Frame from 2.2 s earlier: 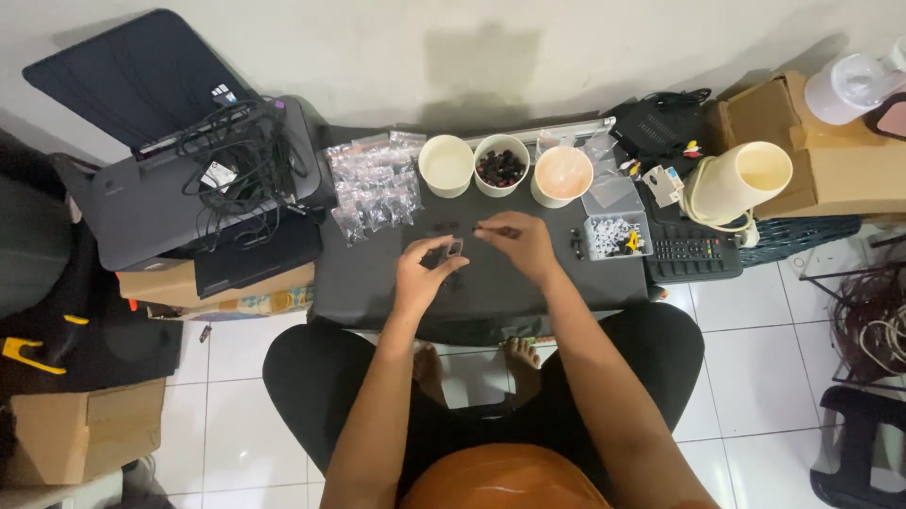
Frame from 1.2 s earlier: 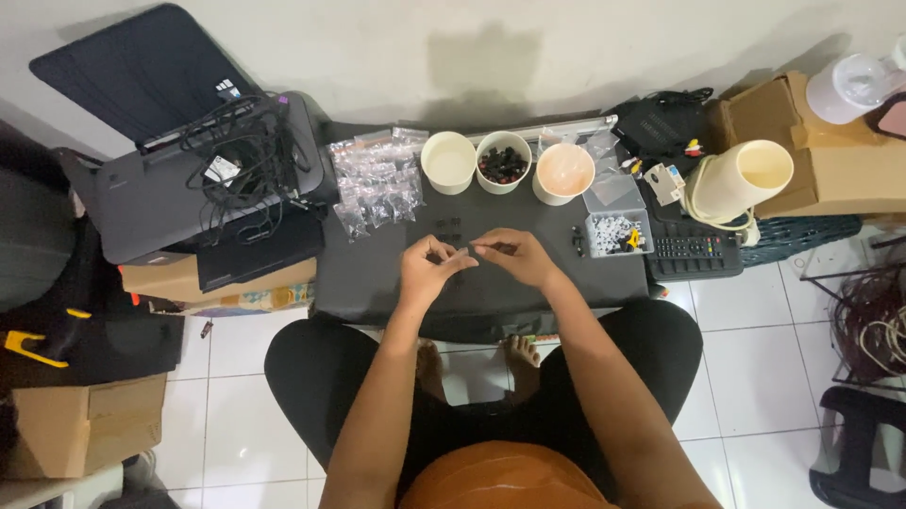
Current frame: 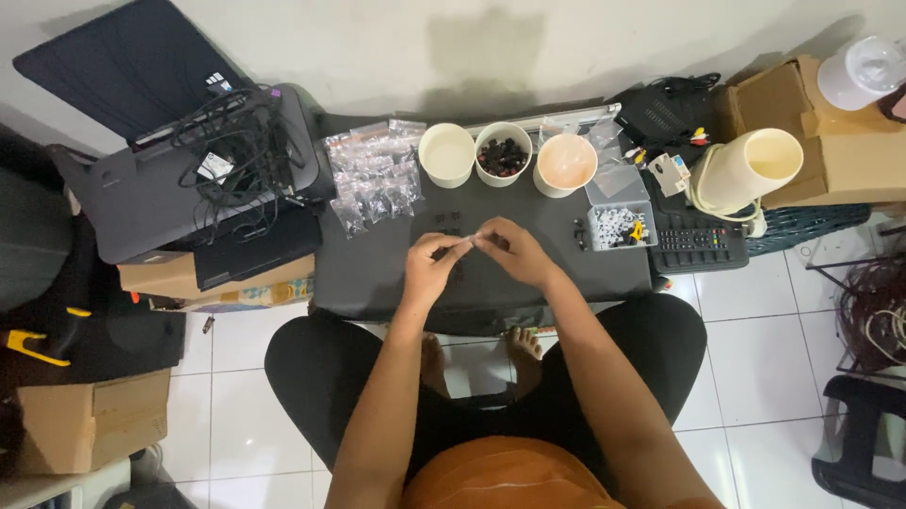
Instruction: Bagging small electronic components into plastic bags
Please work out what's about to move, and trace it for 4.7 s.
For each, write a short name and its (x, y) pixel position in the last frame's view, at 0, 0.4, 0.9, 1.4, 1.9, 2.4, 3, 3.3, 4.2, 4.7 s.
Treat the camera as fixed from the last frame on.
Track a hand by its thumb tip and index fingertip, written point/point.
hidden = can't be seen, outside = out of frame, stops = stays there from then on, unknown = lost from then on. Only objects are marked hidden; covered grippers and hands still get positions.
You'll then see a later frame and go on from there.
small clear zip bag: (471, 242) (467, 240) (466, 238) (416, 236) (371, 212) stops
left hand: (469, 242)/(465, 240) (465, 235)/(465, 237) (460, 229)/(460, 231) (403, 222)/(403, 219) (374, 223)/(359, 218) (369, 224)/(365, 221) (479, 236)/(479, 227) (511, 241)/(504, 219) (506, 247)/(503, 220) (506, 248)/(502, 221)
right hand: (477, 241)/(475, 240) (475, 238)/(475, 235) (469, 229)/(471, 227) (417, 241)/(420, 231) (379, 213)/(382, 209) (378, 208)/(383, 205) (494, 209)/(497, 206) (523, 223)/(518, 205) stops

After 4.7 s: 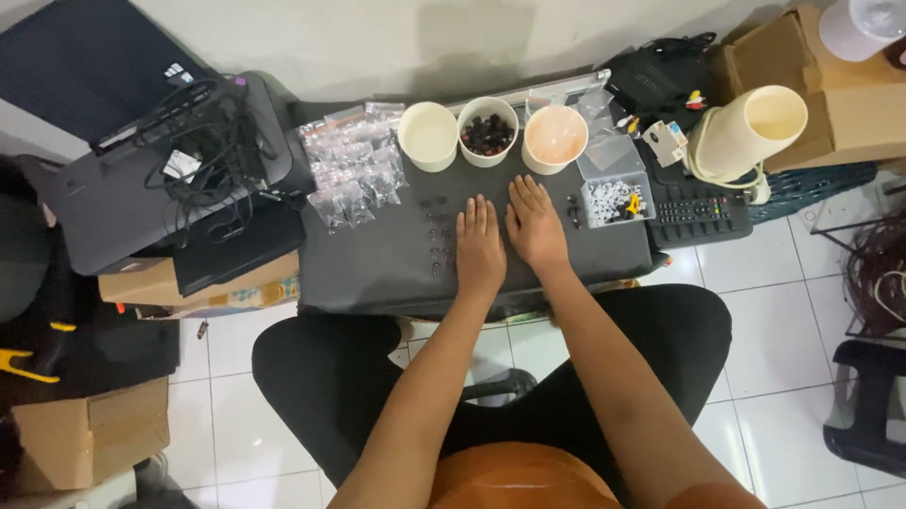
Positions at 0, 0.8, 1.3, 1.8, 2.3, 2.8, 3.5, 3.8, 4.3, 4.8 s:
small clear zip bag: hidden hidden hidden hidden (524, 207) (465, 220) (456, 215) stops
left hand: (495, 231)/(489, 203) (511, 216)/(508, 196) (566, 184)/(588, 151) (569, 183)/(588, 158) (524, 212)/(526, 203) (467, 211)/(459, 194) (470, 216)/(457, 200) (459, 211)/(459, 196) (456, 209)/(450, 207) (453, 203)/(456, 193)
right hand: (509, 205)/(510, 182) (514, 201)/(511, 187) (609, 160)/(605, 149) (594, 171)/(589, 171) (537, 203)/(529, 204) (478, 204)/(472, 206) (466, 205)/(460, 197) stops

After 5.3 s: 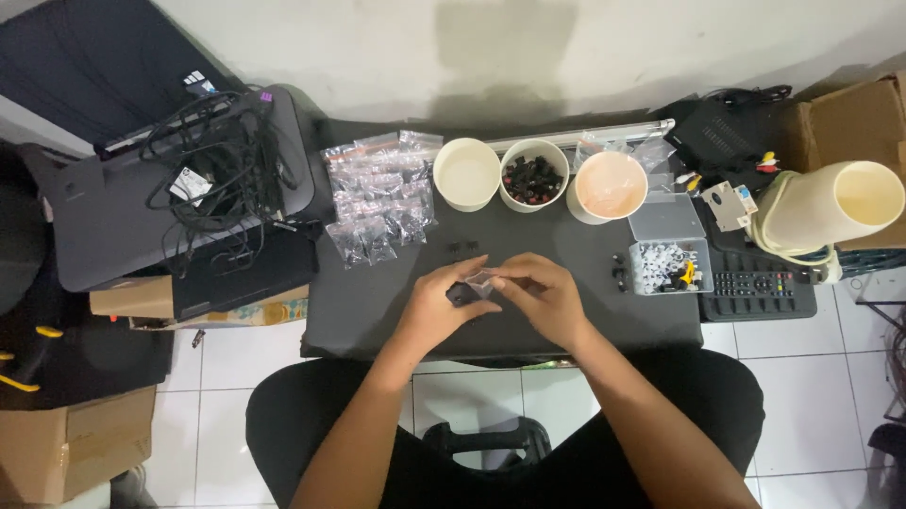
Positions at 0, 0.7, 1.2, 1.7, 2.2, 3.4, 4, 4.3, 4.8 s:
small clear zip bag: (480, 283) (440, 284) (434, 280) (468, 278) (481, 279) (430, 264) (492, 279) (500, 282) (451, 268)
small black component: (471, 245) (471, 245) (473, 248) (491, 270) (490, 274) hidden hidden hidden hidden
small black component: hidden hidden hidden hidden hidden (469, 259) (505, 267) (509, 277) hidden
left hand: (496, 309)/(486, 255) (455, 294)/(442, 264) (450, 288)/(438, 259) (485, 289)/(474, 262) (499, 293)/(492, 266) (443, 273)/(431, 246) (507, 295)/(498, 267) (516, 297)/(509, 268) (465, 279)/(453, 252)
right hand: (495, 279)/(488, 267) (480, 251)/(480, 244) (473, 249)/(473, 241) (493, 274)/(492, 261) (495, 279)/(491, 265) (470, 258)/(471, 257) (512, 271)/(511, 263) (522, 284)/(512, 273) (498, 279)/(496, 270)

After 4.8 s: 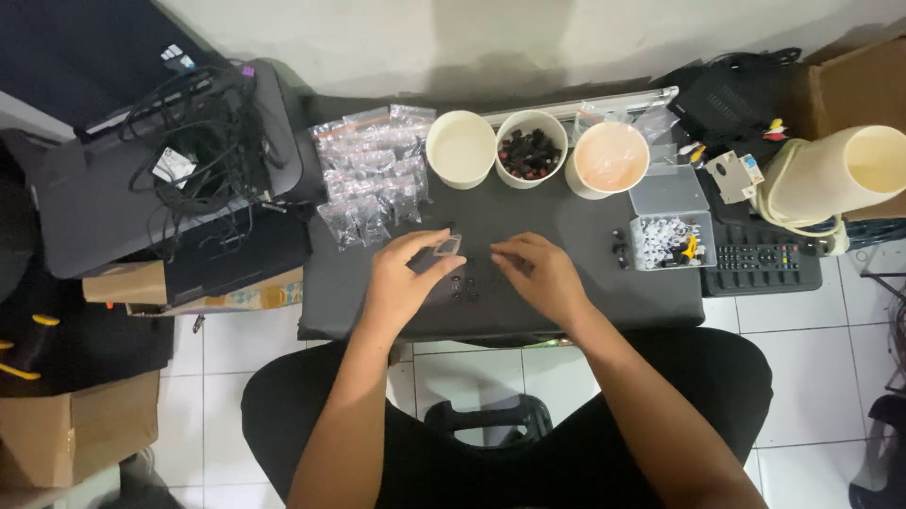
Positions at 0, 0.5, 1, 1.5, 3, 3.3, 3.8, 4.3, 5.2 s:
small clear zip bag: (447, 247) (444, 253) (465, 258) (467, 260) (454, 248) (455, 245) (479, 262) (480, 262) (456, 245)
small black component: hidden hidden hidden hidden (499, 297) (500, 272) (497, 249) (486, 257) hidden
left hand: (462, 258)/(449, 231) (457, 263)/(446, 235) (478, 268)/(470, 244) (480, 274)/(471, 247) (435, 239)/(445, 204) (440, 239)/(447, 205) (494, 280)/(481, 242) (496, 277)/(486, 241) (469, 261)/(453, 227)
right hand: (497, 257)/(495, 248) (476, 263)/(475, 259) (489, 250)/(486, 243) (486, 250)/(484, 243) (500, 302)/(502, 294) (506, 283)/(499, 267) (501, 256)/(498, 239) (494, 261)/(487, 247) (481, 276)/(479, 272)

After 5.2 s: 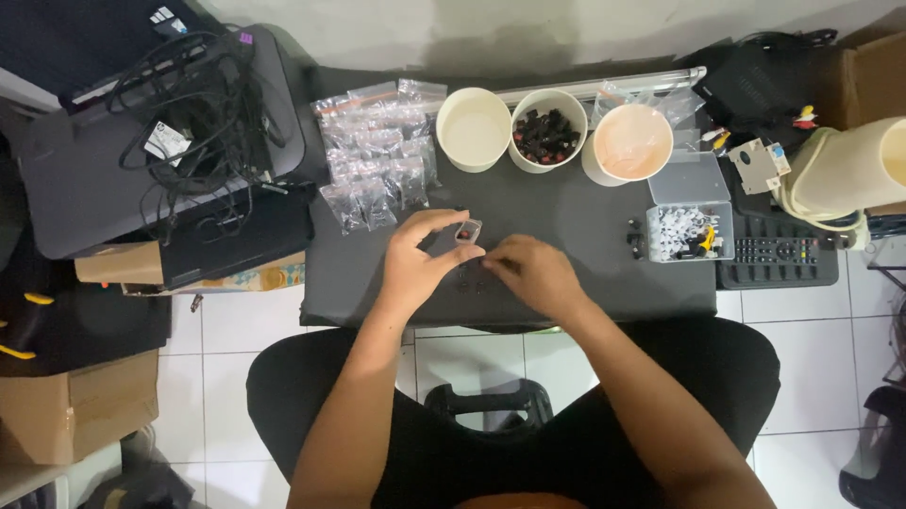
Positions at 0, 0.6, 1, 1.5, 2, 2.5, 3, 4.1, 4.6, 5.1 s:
small clear zip bag: (467, 232) (493, 242) (479, 229) (475, 225) (501, 242) (488, 230) (486, 230) (516, 258) (481, 243) (450, 233)
small black component: (484, 262) (505, 237) hidden hidden hidden hidden hidden hidden hidden hidden
small black component: (480, 287) (480, 287) (480, 287) (492, 273) (516, 232) hidden hidden hidden hidden hidden
small black component: (463, 287) (463, 287) (463, 287) (463, 287) (463, 287) (463, 287) (465, 285) (527, 253) hidden hidden
left hand: (480, 249)/(465, 213) (513, 262)/(497, 214) (493, 246)/(476, 212) (492, 241)/(474, 209) (516, 260)/(505, 214) (502, 246)/(488, 217) (504, 246)/(487, 214) (532, 280)/(520, 231) (491, 247)/(471, 197) (433, 218)/(436, 187)
right hand: (490, 264)/(488, 259) (513, 242)/(512, 232) (507, 252)/(506, 245) (495, 278)/(497, 269) (524, 237)/(518, 227) (531, 231)/(522, 221) (469, 293)/(472, 288) (539, 259)/(532, 250) (528, 252)/(523, 244) (485, 268)/(482, 261)

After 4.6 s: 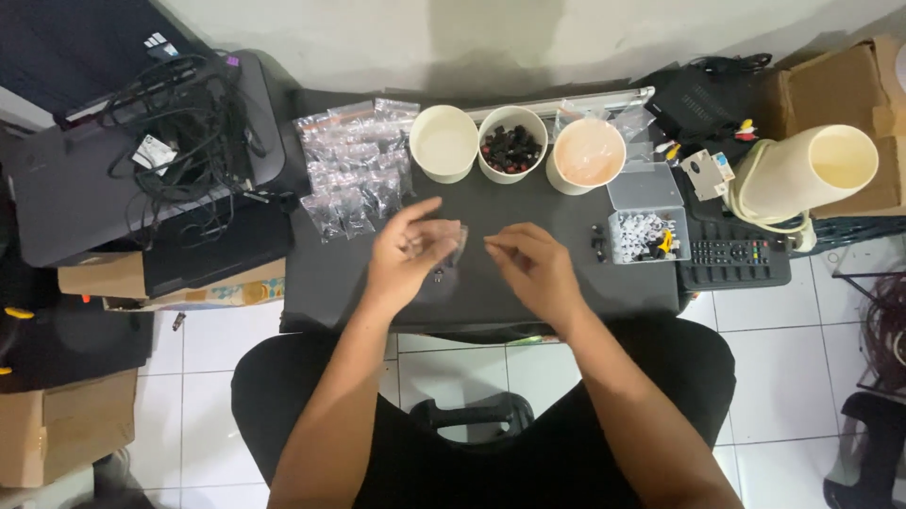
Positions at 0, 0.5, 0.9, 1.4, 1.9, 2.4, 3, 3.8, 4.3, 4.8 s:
small clear zip bag: (449, 242) (420, 233) (446, 238) (427, 206) (443, 219) (476, 243) (478, 250) (446, 220) (432, 222) (428, 221)
left hand: (458, 246)/(439, 200) (402, 217)/(407, 191) (424, 221)/(442, 200) (432, 216)/(427, 209) (445, 230)/(441, 211) (476, 253)/(467, 236) (484, 265)/(480, 245) (454, 229)/(444, 199) (448, 222)/(440, 212) (442, 219)/(435, 214)
right hand: (492, 250)/(488, 243) (456, 269)/(453, 263) (462, 263)/(461, 256) (498, 234)/(492, 230) (503, 232)/(498, 230) (499, 243)/(497, 238) (491, 252)/(493, 240) (514, 232)/(507, 223) (477, 277)/(473, 264) (468, 302)/(468, 268)

